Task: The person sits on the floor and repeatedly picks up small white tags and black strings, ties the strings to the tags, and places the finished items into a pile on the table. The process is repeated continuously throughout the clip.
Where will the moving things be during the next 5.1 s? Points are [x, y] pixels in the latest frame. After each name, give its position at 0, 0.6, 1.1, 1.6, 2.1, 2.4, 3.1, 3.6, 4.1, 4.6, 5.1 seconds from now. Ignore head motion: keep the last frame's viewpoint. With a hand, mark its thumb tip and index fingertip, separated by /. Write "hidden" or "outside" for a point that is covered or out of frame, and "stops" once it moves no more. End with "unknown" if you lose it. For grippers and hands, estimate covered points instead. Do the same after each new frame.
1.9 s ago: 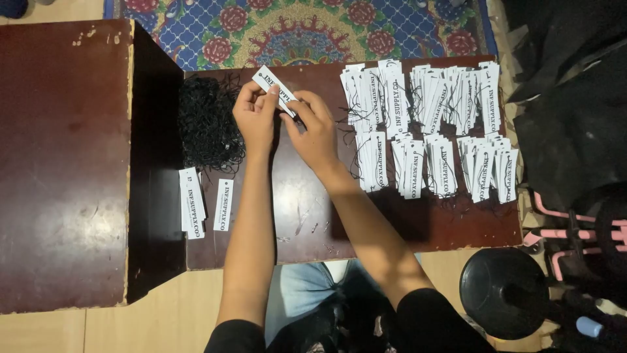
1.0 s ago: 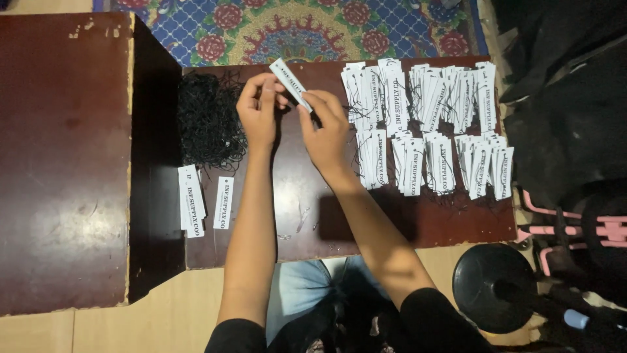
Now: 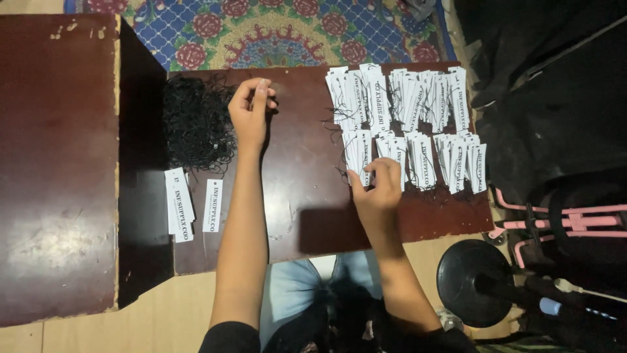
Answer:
white printed tag: [213, 206] [213, 206] [213, 206] [213, 206] [213, 206] [213, 206] [213, 206] [202, 202] [292, 128] [298, 114] [299, 109]
thin black string: hidden hidden hidden [280, 106] [258, 92] [251, 85] [253, 82] [261, 86] [274, 88] [283, 92] [288, 97]
left hand: [263, 82]/[269, 81] [252, 80]/[261, 81] [209, 83]/[233, 97] [278, 89]/[281, 118] [255, 86]/[262, 85] [245, 86]/[253, 82] [252, 87]/[259, 85] [259, 89]/[266, 87] [275, 91]/[276, 87] [280, 95]/[284, 94] [286, 102]/[292, 99]
right hand: [351, 170]/[366, 174] [339, 158]/[355, 160] [269, 117]/[269, 101] [289, 104]/[291, 108] [279, 114]/[273, 123] [270, 131]/[275, 145] [199, 200]/[219, 179] [205, 191]/[207, 180] [297, 117]/[286, 99] [287, 106]/[292, 96] [292, 103]/[297, 88]

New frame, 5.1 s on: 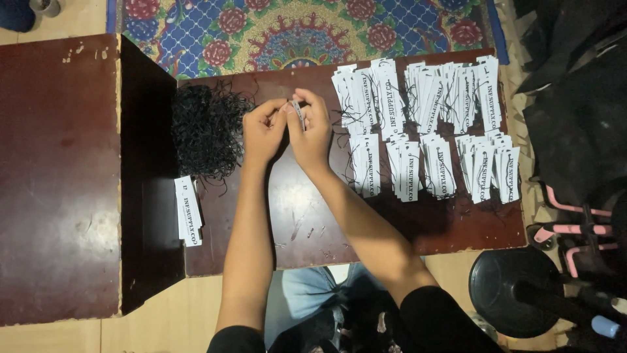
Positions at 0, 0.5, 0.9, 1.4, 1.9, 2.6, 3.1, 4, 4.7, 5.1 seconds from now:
white printed tag: [299, 115] [296, 117] [295, 116] [297, 115] [293, 113] [288, 112] [290, 115] [271, 108] [261, 100] [257, 102]
thin black string: [289, 102] [286, 103] hidden hidden hidden hidden hidden [259, 105] hidden hidden
left hand: [287, 107]/[292, 104] [284, 108]/[293, 105] [287, 105]/[296, 102] [285, 105]/[296, 110] [286, 104]/[297, 104] [284, 106]/[293, 103] [288, 109]/[297, 112] [254, 91]/[255, 91] [243, 87]/[239, 84] [236, 87]/[232, 85]
right hand: [292, 109]/[297, 93] [288, 108]/[289, 102] [289, 107]/[289, 101] [291, 106]/[289, 100] [296, 105]/[292, 99] [293, 106]/[287, 104] [299, 106]/[295, 104] [282, 134]/[279, 139] [273, 116]/[277, 109] [269, 119]/[271, 108]

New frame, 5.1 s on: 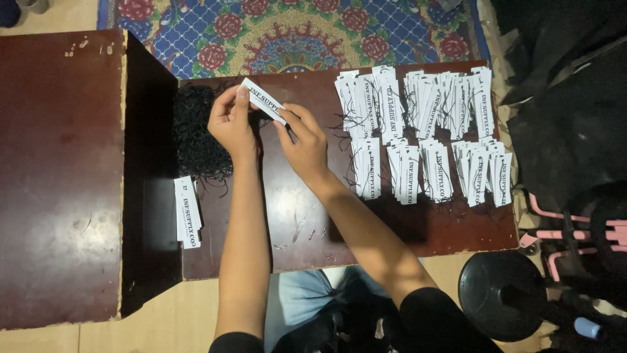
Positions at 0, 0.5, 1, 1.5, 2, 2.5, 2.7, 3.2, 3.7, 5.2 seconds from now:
white printed tag: [265, 102] [304, 97] [530, 175] [508, 182] [499, 182] stops
thin black string: hidden hidden hidden hidden hidden hidden hidden [270, 110] [285, 106] [286, 110]
left hand: [242, 88]/[238, 85] [228, 92]/[245, 86] [237, 88]/[255, 86] [241, 88]/[258, 87] [240, 90]/[258, 91] [212, 96]/[243, 107] [210, 96]/[240, 105] [251, 89]/[271, 109] [277, 99]/[285, 118] [283, 103]/[285, 124]
right hand: [275, 120]/[278, 109] [319, 124]/[318, 114] [512, 196]/[521, 192] [499, 200]/[512, 200] [498, 199]/[515, 199] [341, 168]/[338, 158] [284, 133]/[277, 122] [278, 115]/[276, 111] [294, 115]/[293, 103] [293, 116]/[290, 110]

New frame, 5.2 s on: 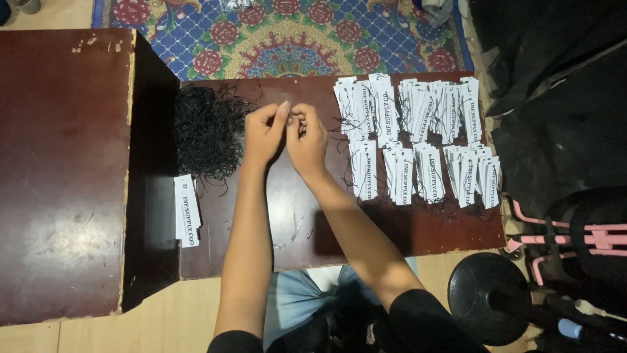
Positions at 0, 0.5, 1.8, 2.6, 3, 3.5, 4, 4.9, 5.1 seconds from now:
white printed tag: [187, 210] [187, 210] [187, 210] [187, 210] [186, 211] [188, 210] [276, 125] [286, 112] [287, 113]
thin black string: [290, 112] [287, 111] [247, 90] [264, 91] [269, 93] [269, 93] [272, 94] hidden hidden
left hand: [287, 105]/[288, 125] [284, 102]/[291, 116] [244, 94]/[248, 91] [266, 96]/[268, 94] [269, 96]/[271, 96] [267, 96]/[270, 96] [271, 96]/[272, 96] [284, 107]/[287, 105] [283, 108]/[287, 105]
right hand: [297, 118]/[294, 112] [290, 121]/[287, 119] [243, 169]/[258, 167] [194, 231]/[193, 211] [194, 246]/[187, 212] [190, 215]/[183, 213] [294, 124]/[291, 122] [298, 130]/[297, 134] [301, 136]/[285, 114]

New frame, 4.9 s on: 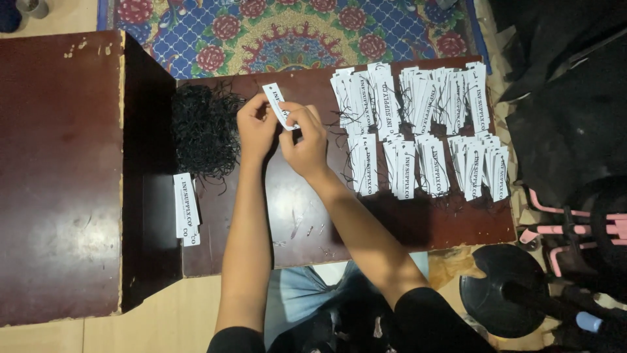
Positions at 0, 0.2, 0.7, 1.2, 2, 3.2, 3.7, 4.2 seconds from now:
white printed tag: [280, 107] [281, 108] [291, 108] [299, 112] [299, 114] [293, 113] [290, 112] [278, 104]
thin black string: hidden hidden hidden hidden hidden hidden [279, 104] [265, 117]
left hand: [279, 102]/[282, 100] [278, 103]/[282, 100] [287, 105]/[293, 101] [287, 104]/[290, 105] [287, 107]/[291, 104] [291, 106]/[294, 102] [277, 96]/[280, 96] [260, 90]/[263, 90]
right hand: [292, 125]/[290, 130] [295, 131]/[277, 110] [285, 115]/[291, 113] [299, 116]/[295, 91] [296, 113]/[293, 93] [297, 106]/[295, 102] [288, 113]/[288, 117] [261, 159]/[264, 165]

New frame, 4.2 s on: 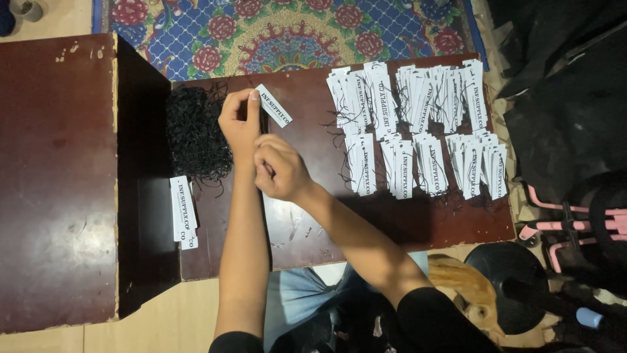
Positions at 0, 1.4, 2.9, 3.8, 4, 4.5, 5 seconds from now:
white printed tag: [273, 106] [277, 112] [374, 68] [417, 94] [415, 94] [408, 106] [408, 106]
left hand: [255, 92]/[257, 92] [264, 100]/[269, 91] [249, 90]/[261, 85] [253, 92]/[263, 86] [253, 92]/[263, 87] [225, 92]/[237, 125] [228, 93]/[235, 126]
right hand: [256, 162]/[260, 168] [277, 125]/[281, 115] [368, 92]/[376, 79] [412, 106]/[423, 106] [408, 104]/[420, 104] [270, 144]/[267, 126] [260, 128]/[267, 132]

